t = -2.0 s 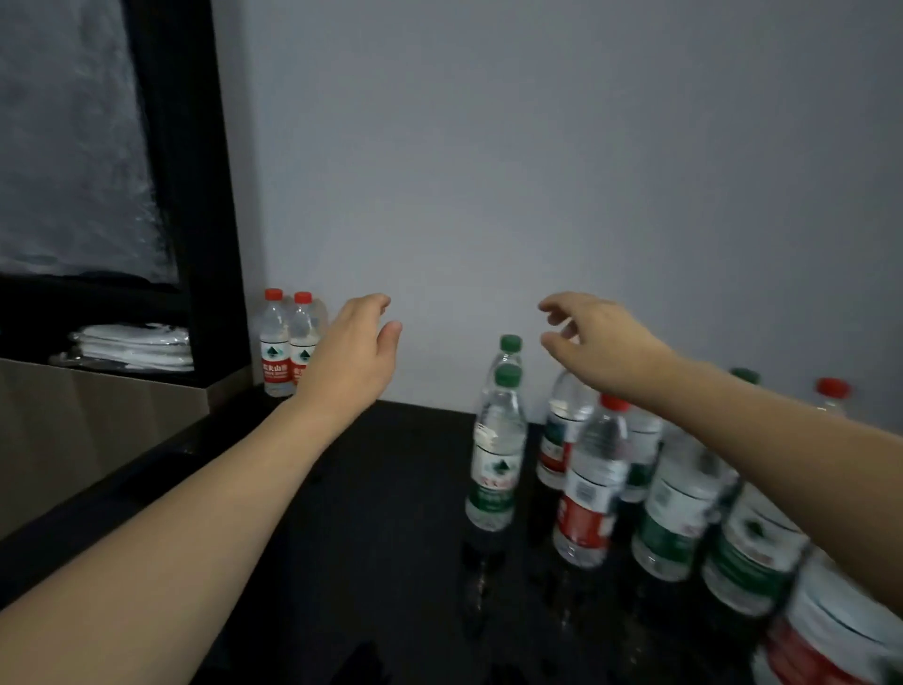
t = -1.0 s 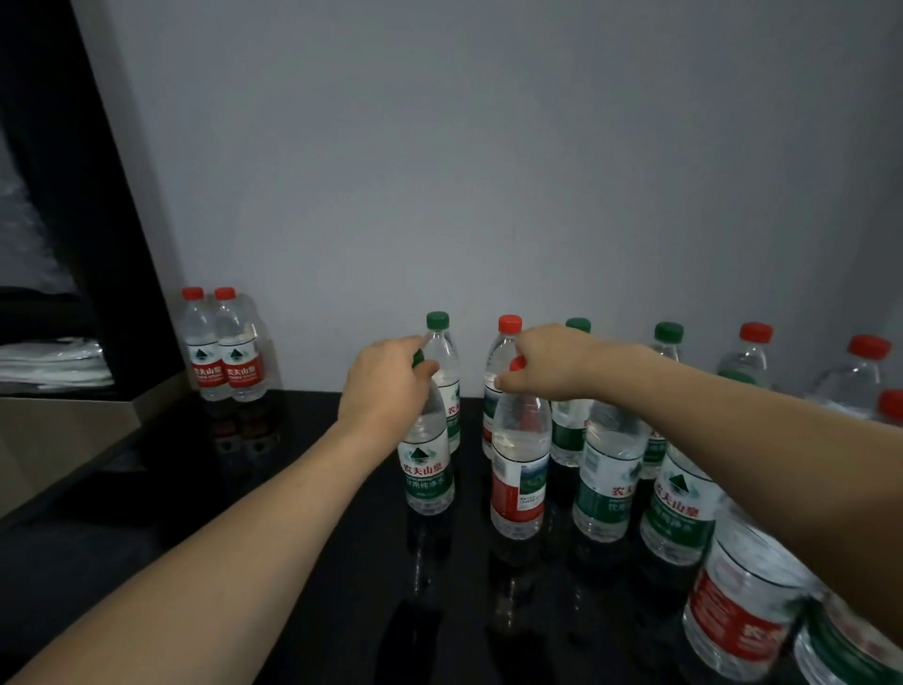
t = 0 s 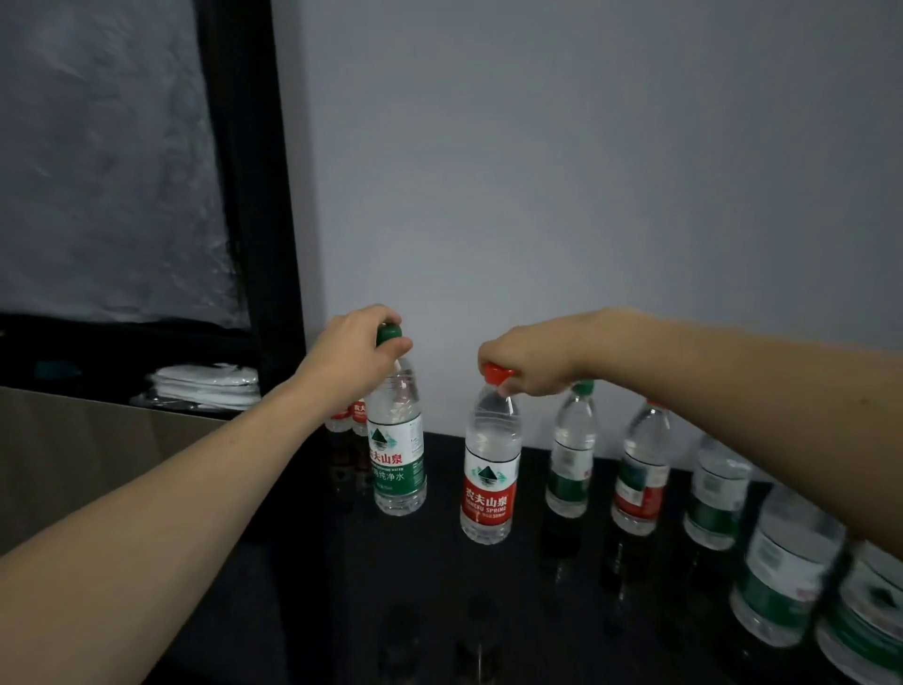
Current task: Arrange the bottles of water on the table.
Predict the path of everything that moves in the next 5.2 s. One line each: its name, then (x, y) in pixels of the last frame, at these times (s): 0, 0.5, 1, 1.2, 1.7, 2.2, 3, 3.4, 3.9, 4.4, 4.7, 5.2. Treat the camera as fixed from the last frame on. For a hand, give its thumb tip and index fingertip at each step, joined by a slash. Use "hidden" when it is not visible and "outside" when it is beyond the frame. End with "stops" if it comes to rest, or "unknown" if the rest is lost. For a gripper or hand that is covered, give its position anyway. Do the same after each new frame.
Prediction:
green-capped water bottle: (395, 424) (391, 385) (393, 389) (392, 390) (391, 390) (407, 377) stops
red-capped water bottle: (491, 456) (439, 393) (425, 389) (422, 389) (421, 390) (444, 383) stops
green-capped water bottle: (571, 449) (571, 449) (571, 449) (571, 449) (571, 449) (571, 449) (570, 443) (562, 442) (554, 441) (474, 406) (454, 394) (452, 395)
red-capped water bottle: (643, 466) (643, 466) (643, 466) (643, 466) (643, 466) (643, 466) (637, 454) (643, 457) (637, 458) (533, 411) (493, 394) (483, 396)
left hand: (409, 338)/(399, 320) (403, 337)/(390, 328) (406, 341)/(391, 338) (405, 341)/(392, 339) (396, 337)/(391, 338) (415, 335)/(408, 318) (601, 383)/(568, 381) (582, 384)/(563, 383) (563, 384)/(549, 381) (486, 354)/(474, 354) (461, 348)/(453, 347) (459, 347)/(450, 350)
right hand: (493, 390)/(488, 374) (443, 359)/(439, 346) (428, 352)/(423, 336) (421, 352)/(412, 336) (420, 352)/(411, 332) (497, 323)/(490, 305) (627, 400)/(650, 402) (621, 395)/(663, 399) (620, 397)/(656, 406) (526, 360)/(545, 365) (486, 348)/(505, 355) (473, 350)/(490, 357)

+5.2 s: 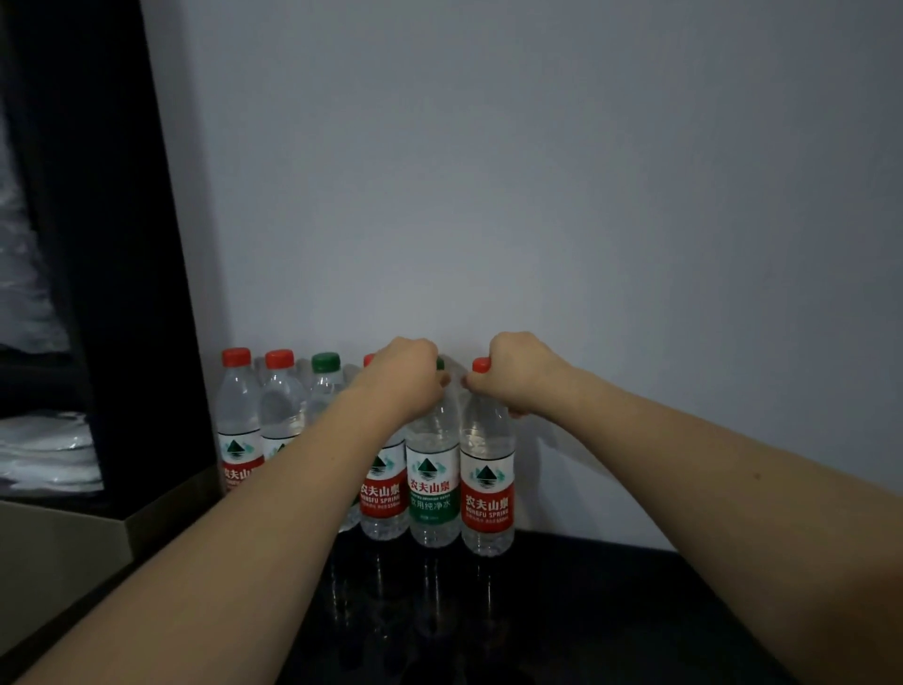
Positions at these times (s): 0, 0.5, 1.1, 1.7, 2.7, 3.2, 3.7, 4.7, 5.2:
green-capped water bottle: (433, 455) (487, 468) stops
red-capped water bottle: (487, 458) (563, 465) stops
green-capped water bottle: outside outside outside outside (890, 645) (648, 478) (551, 464) (552, 462) (543, 408)
green-capped water bottle: hidden hidden hidden hidden hidden (866, 487) (708, 471) (651, 474) (821, 543)
left hand: (443, 370)/(427, 376) (457, 344)/(435, 307) outside outside outside/(865, 395) (663, 381)/(636, 368) (557, 378)/(542, 374) (556, 376)/(544, 363) (575, 348)/(549, 330)
right hand: (467, 375)/(496, 385) (606, 347)/(612, 323) outside outside outside (758, 390)/(772, 362) (647, 390)/(657, 369) (594, 389)/(598, 368) (689, 377)/(689, 339)

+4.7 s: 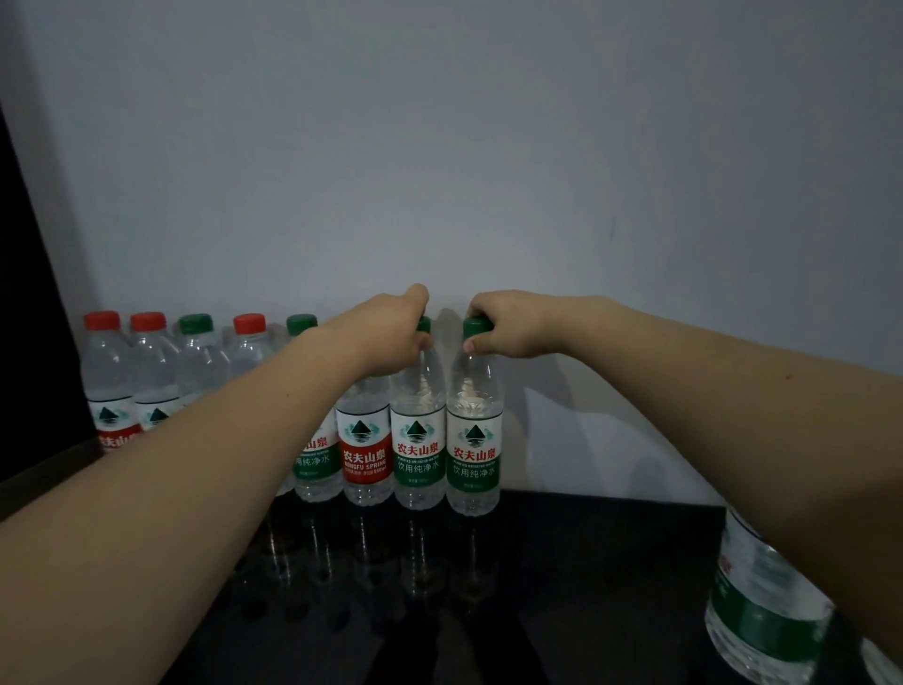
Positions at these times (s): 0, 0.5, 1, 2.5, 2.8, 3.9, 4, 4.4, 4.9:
green-capped water bottle: (419, 415) (411, 371) stops
green-capped water bottle: (474, 417) (524, 454) stops
green-capped water bottle: (770, 586) (770, 586) (770, 586) (565, 436) (532, 429) (596, 431) stops
green-capped water bottle: (885, 661) (885, 661) (885, 661) (675, 446) (618, 426) (633, 438) stops
left hand: (427, 334)/(413, 321) (420, 302)/(401, 286) (796, 314)/(728, 296) (600, 346)/(585, 330) (549, 342)/(536, 334) (615, 292)/(591, 285) (754, 269)/(720, 263) unknown
right hand: (460, 345)/(471, 325) (518, 327)/(531, 293) outside (662, 343)/(711, 356) (602, 343)/(642, 351) (811, 263)/(809, 236) outside unknown

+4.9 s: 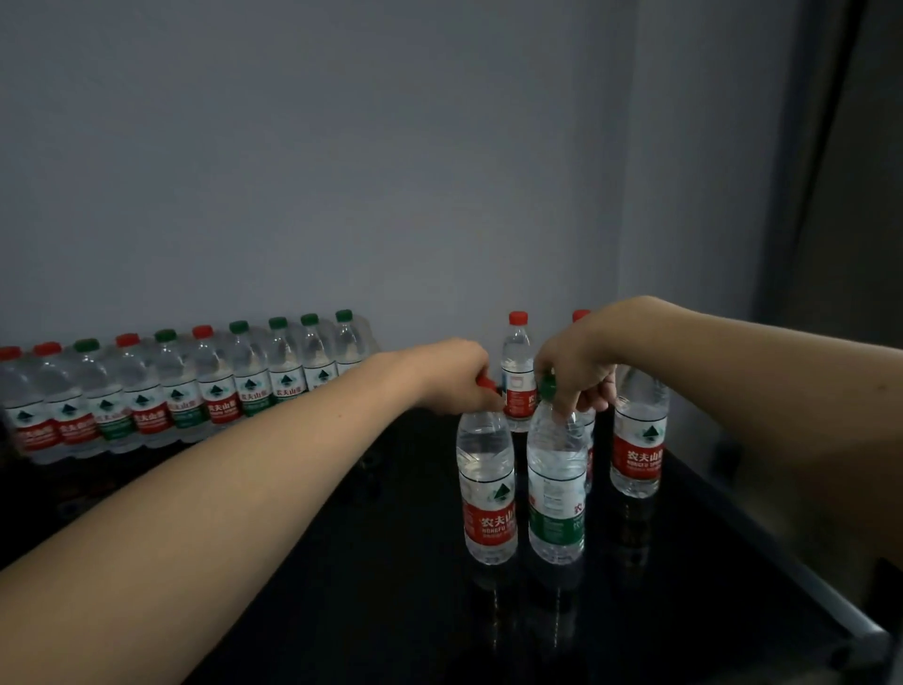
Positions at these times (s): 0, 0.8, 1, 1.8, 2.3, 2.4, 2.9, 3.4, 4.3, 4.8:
red-capped water bottle: (487, 473) (370, 386) (366, 371) (382, 361) (383, 363) (383, 363) (320, 344) stops
green-capped water bottle: (556, 470) (420, 382) (404, 364) (405, 352) (407, 353) (407, 353) (354, 331) stops
red-capped water bottle: (583, 431) (583, 431) (583, 431) (583, 431) (583, 431) (583, 431) (583, 431) (583, 431) (478, 327) (433, 264)
red-capped water bottle: (639, 421) (639, 421) (639, 421) (639, 421) (639, 421) (639, 421) (639, 421) (639, 421) (553, 339) (478, 250)
left hand: (502, 401)/(474, 396) (372, 331)/(375, 324) (365, 324)/(368, 319) (376, 317)/(380, 314) (378, 319)/(378, 314) (377, 318)/(377, 314) (385, 305)/(370, 305) (572, 349)/(549, 336) (495, 264)/(474, 259) (446, 224)/(435, 215)
right hand: (561, 418)/(561, 401) (415, 334)/(444, 330) (403, 325)/(421, 322) (402, 320)/(417, 321) (399, 319)/(418, 320) (399, 320)/(419, 320) (442, 278)/(450, 273) (616, 348)/(627, 342) (547, 278)/(551, 268) (469, 215)/(473, 202)

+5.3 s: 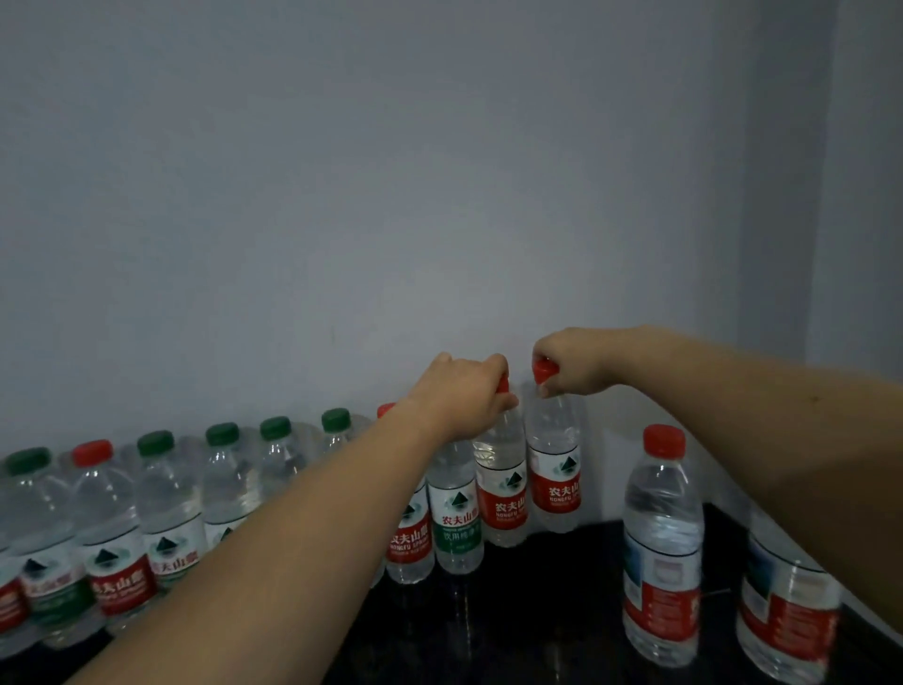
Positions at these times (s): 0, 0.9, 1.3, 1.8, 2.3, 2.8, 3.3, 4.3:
red-capped water bottle: (501, 463) (499, 484) (509, 488) stops
red-capped water bottle: (553, 448) (546, 473) (548, 481) (548, 481) (548, 481) (548, 481) (548, 481) (547, 468)
red-capped water bottle: (662, 547) (662, 547) (662, 547) (664, 554) (622, 477) (600, 469) stops
red-capped water bottle: (790, 586) (790, 586) (790, 586) (786, 558) (693, 490) (644, 459) (636, 457) (645, 454)
left hand: (517, 390)/(499, 375) (507, 405)/(491, 394) (608, 421)/(586, 401) (684, 460)/(648, 437) (632, 406)/(619, 388) (602, 392)/(589, 381) (601, 393)/(586, 381) (553, 381)/(536, 372)
right hand: (537, 393)/(541, 372) (529, 416)/(541, 397) (681, 374)/(693, 364) (739, 465)/(773, 448) (660, 413)/(691, 405) (619, 389)/(653, 397) (608, 389)/(640, 390) (592, 426)/(600, 381)

